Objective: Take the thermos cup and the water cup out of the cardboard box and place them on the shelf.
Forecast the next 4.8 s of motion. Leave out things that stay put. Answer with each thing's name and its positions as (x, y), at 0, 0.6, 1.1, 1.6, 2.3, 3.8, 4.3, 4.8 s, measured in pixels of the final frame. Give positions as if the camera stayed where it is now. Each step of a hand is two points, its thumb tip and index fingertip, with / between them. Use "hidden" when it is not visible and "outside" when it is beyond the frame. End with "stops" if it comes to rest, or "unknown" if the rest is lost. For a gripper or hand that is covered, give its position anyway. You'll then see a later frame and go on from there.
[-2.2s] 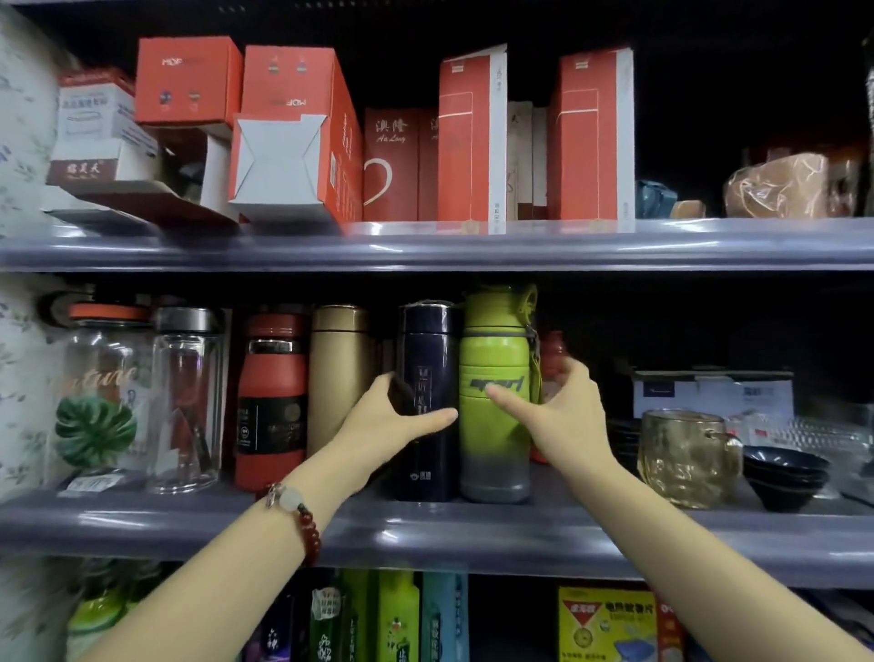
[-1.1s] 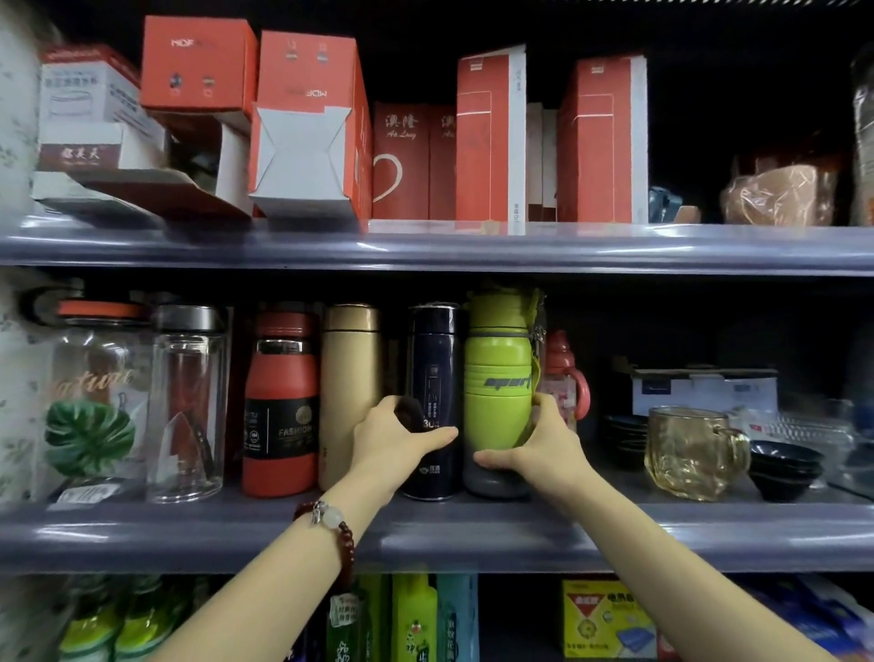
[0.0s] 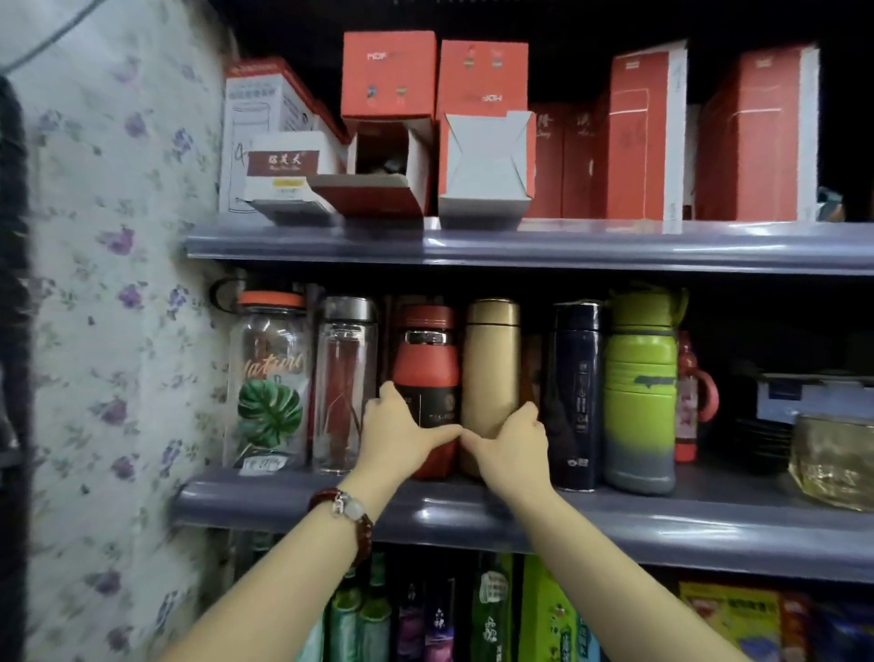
left hand: (464, 425)/(398, 386) (423, 446)/(403, 421) (451, 438)/(399, 408) (452, 453)/(407, 413) (457, 457)/(411, 417) (294, 420)/(231, 386) (277, 435)/(249, 382) (283, 439)/(250, 380)
right hand: (455, 428)/(510, 417) (468, 429)/(509, 411) (463, 434)/(502, 411) (458, 439)/(502, 423) (460, 459)/(508, 434) (295, 422)/(365, 397) (288, 420)/(365, 397) (284, 432)/(357, 394)

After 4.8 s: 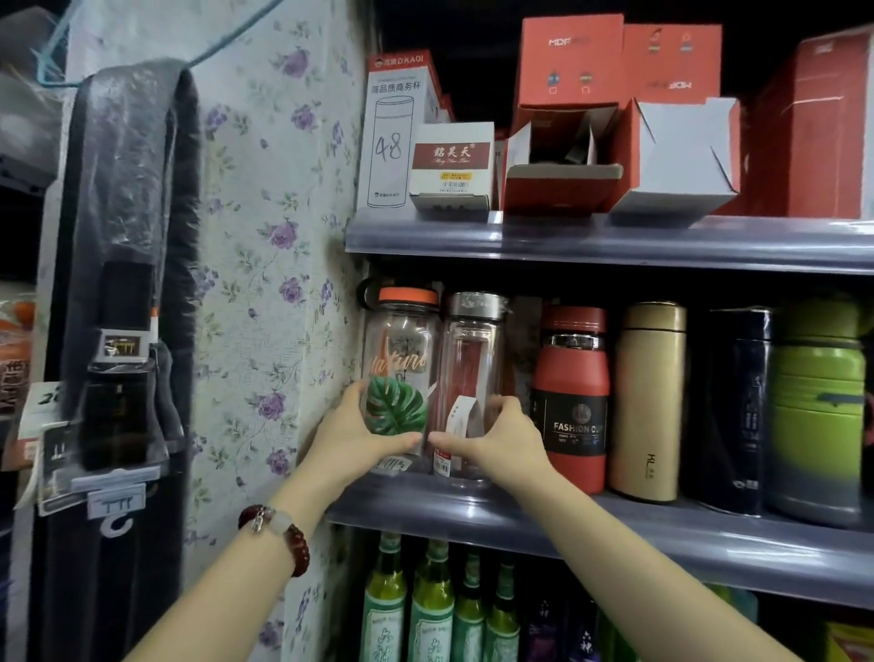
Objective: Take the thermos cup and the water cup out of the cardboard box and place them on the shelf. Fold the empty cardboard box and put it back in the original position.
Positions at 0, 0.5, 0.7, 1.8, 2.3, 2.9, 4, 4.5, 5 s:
clear glass bottle with silver lid: (468, 385) (473, 386) (472, 385) (500, 391) hidden hidden hidden hidden hidden
left hand: (426, 441)/(380, 378) (429, 444)/(384, 381) (427, 445)/(385, 383) (344, 520)/(320, 507) unknown
right hand: (431, 434)/(488, 398) (446, 444)/(482, 409) (436, 442)/(497, 412) (410, 506)/(411, 468) outside unknown

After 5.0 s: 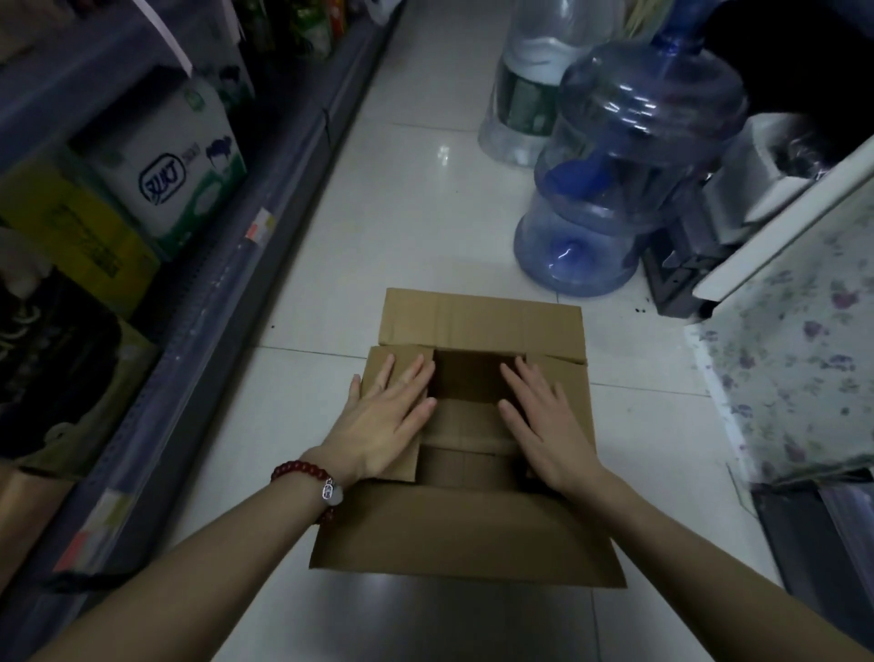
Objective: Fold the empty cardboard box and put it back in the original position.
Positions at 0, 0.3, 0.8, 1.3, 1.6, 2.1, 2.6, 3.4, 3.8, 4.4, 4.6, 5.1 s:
brown cardboard box: (468, 437) (472, 420) (483, 410) (487, 405) (475, 416) (469, 419) (451, 425) (453, 421) (450, 415) (454, 394) (449, 382) (451, 376)
left hand: (432, 396)/(432, 360) (445, 387)/(438, 352) (446, 391)/(446, 352) (460, 391)/(456, 352) (525, 414)/(534, 366) (541, 412)/(519, 346) (543, 443)/(516, 371) (423, 366)/(415, 331) (409, 363)/(408, 343) (400, 332)/(408, 350) (390, 312)/(405, 346) (406, 365)/(401, 336)
right hand: (502, 400)/(502, 363) (521, 399)/(508, 361) (535, 356)/(560, 271) (547, 322)/(581, 288) (550, 324)/(584, 295) (561, 315)/(583, 293) (533, 352)/(574, 323) (529, 380)/(517, 346) (514, 428)/(495, 369) (532, 393)/(545, 327) (515, 356)/(530, 307) (500, 354)/(515, 319)

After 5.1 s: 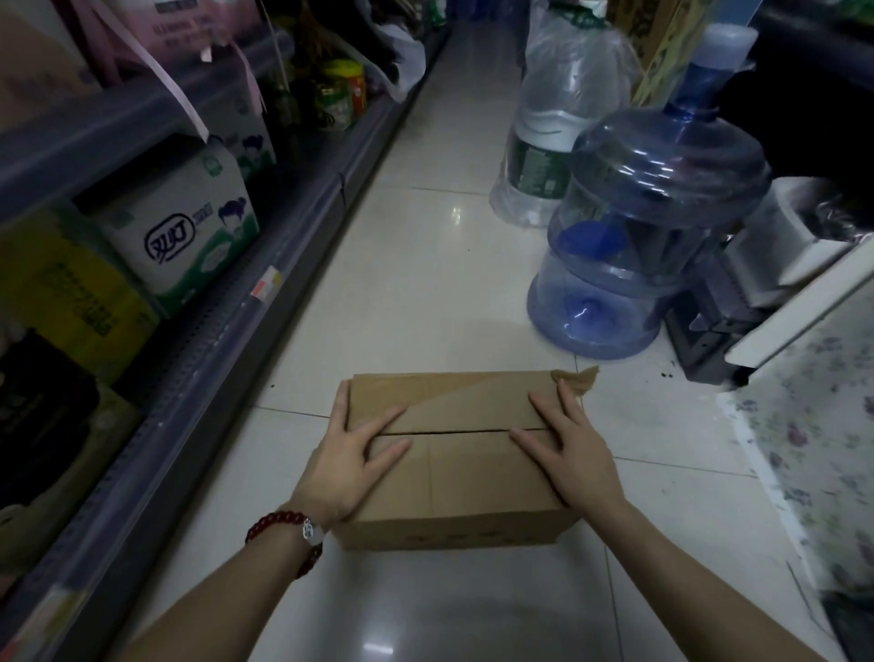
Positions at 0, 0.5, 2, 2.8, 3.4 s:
brown cardboard box: (460, 455) (480, 258) outside outside (440, 83)
left hand: (409, 440)/(405, 404) (348, 196)/(343, 170) outside outside (420, 75)/(415, 78)
right hand: (516, 428)/(532, 388) (638, 214)/(650, 185) outside outside (462, 81)/(479, 81)

